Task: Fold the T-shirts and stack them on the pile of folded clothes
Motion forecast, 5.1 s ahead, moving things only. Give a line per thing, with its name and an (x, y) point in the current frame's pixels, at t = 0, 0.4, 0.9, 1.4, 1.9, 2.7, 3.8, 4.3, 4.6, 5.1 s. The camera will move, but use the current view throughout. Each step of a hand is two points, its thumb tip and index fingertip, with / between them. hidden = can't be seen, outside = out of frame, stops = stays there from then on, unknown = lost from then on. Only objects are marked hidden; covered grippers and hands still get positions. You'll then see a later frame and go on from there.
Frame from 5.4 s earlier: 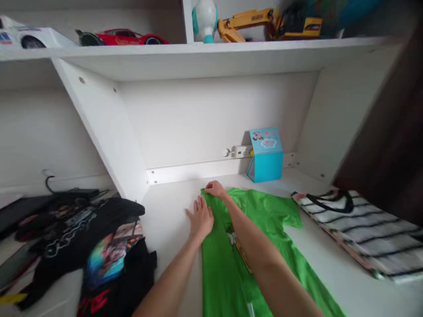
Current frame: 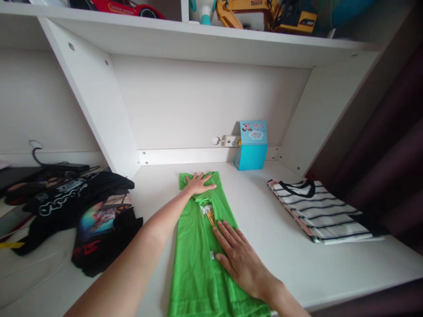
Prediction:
green T-shirt: (210, 238) (209, 236) (207, 242) (210, 252) (208, 221) (204, 221) (218, 213) (230, 233) (230, 230) (228, 226)
left hand: (216, 187)/(212, 176) (207, 188)/(202, 176) (207, 192)/(202, 181) outside/(203, 313) (184, 204)/(187, 201) (181, 199)/(180, 195) (234, 264)/(238, 239) (209, 218)/(208, 203) (212, 216)/(206, 196) (193, 229)/(206, 218)

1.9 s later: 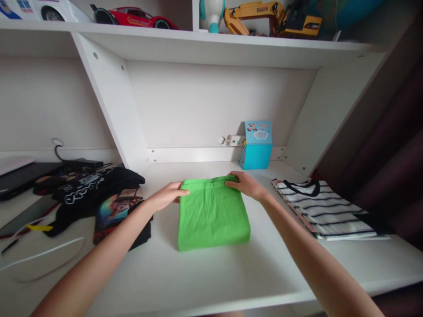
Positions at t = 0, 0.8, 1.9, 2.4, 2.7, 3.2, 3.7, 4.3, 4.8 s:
green T-shirt: (213, 214) (209, 214) (225, 208) (237, 226) (236, 223) (235, 219) (249, 217) (344, 201) (339, 208)
left hand: (192, 197)/(195, 194) (188, 194)/(187, 190) (238, 251)/(242, 230) (215, 211)/(214, 198) (218, 210)/(212, 191) (200, 221)/(211, 211) (220, 214)/(229, 214) (314, 201)/(319, 201) (270, 217)/(275, 201)
right hand: (227, 186)/(227, 186) (220, 188)/(221, 185) (246, 205)/(239, 201) (236, 233)/(229, 221) (231, 197)/(234, 187) (253, 211)/(253, 208) (263, 205)/(261, 205) (362, 188)/(360, 182) (293, 191)/(294, 181)

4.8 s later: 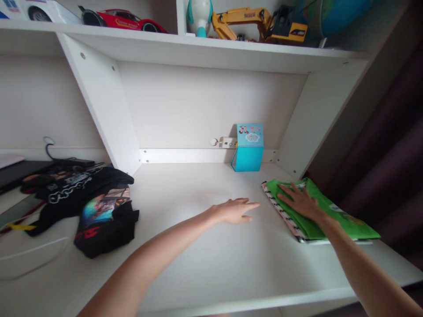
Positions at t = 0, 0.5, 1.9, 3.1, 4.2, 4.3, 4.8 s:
green T-shirt: (321, 213) (314, 212) (309, 210) stops
black T-shirt with white lettering: (74, 188) hidden (182, 147) (210, 198) (213, 249) (213, 248) (217, 154)
right hand: (280, 195)/(282, 185) (275, 189)/(273, 184) (253, 137)/(243, 128) (263, 208)/(256, 201) (197, 206)/(191, 206) (208, 191)/(205, 190) (301, 77)/(298, 76)

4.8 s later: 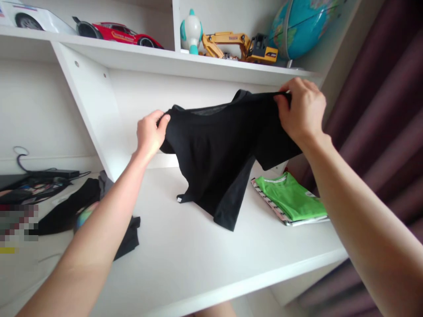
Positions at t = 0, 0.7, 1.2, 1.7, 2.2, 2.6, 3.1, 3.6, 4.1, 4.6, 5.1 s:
black T-shirt with white lettering: (218, 154) (207, 211) (216, 228) (207, 223) (211, 223) (208, 222) (207, 222) (207, 221) (206, 222) (215, 219) (219, 218)
left hand: (168, 117)/(169, 123) (173, 128)/(171, 129) (190, 200)/(191, 190) (174, 184)/(173, 179) unknown
right hand: (279, 94)/(277, 93) (244, 129)/(246, 125) (208, 204)/(211, 193) (198, 198)/(203, 187) (240, 197)/(244, 193) (243, 199)/(240, 199) unknown

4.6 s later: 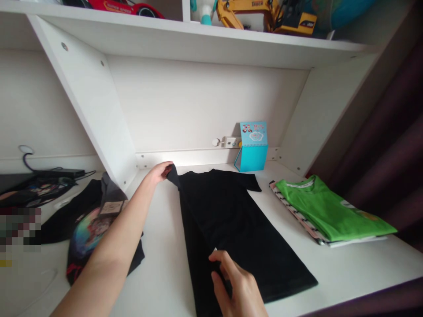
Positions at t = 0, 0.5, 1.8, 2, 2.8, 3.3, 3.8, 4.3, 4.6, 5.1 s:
black T-shirt with white lettering: (231, 233) (235, 230) (232, 231) (232, 231) (223, 242) (221, 235) (220, 227) (219, 219) stops
left hand: (175, 164)/(172, 165) (203, 166)/(202, 165) (208, 190)/(208, 182) (204, 184)/(206, 178) (200, 181)/(203, 180) (200, 182)/(202, 181) stops
right hand: (217, 271)/(209, 261) (229, 289)/(221, 274) (250, 177)/(253, 177) (240, 168)/(242, 167) (274, 251)/(271, 244) (248, 256)/(238, 230) (223, 172)/(223, 171) (218, 168)/(217, 168) (215, 165)/(216, 165) (209, 176)/(209, 174)

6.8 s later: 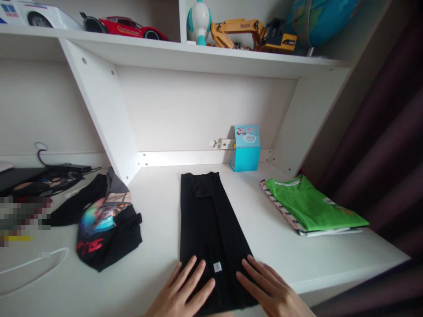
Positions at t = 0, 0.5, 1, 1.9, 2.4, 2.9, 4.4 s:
black T-shirt with white lettering: (210, 233) (205, 201) (205, 202) (207, 159) (207, 191) (213, 223) (314, 198)
left hand: outside/(216, 290) (189, 184)/(190, 183) (187, 182)/(184, 184) (185, 163)/(190, 154) (197, 210)/(205, 196) (202, 201)/(209, 192) (288, 195)/(283, 173)
right hand: (257, 307)/(236, 281) (217, 180)/(219, 179) (215, 180)/(217, 178) (231, 162)/(226, 155) (237, 198)/(222, 194) (214, 208)/(203, 203) (328, 180)/(321, 174)

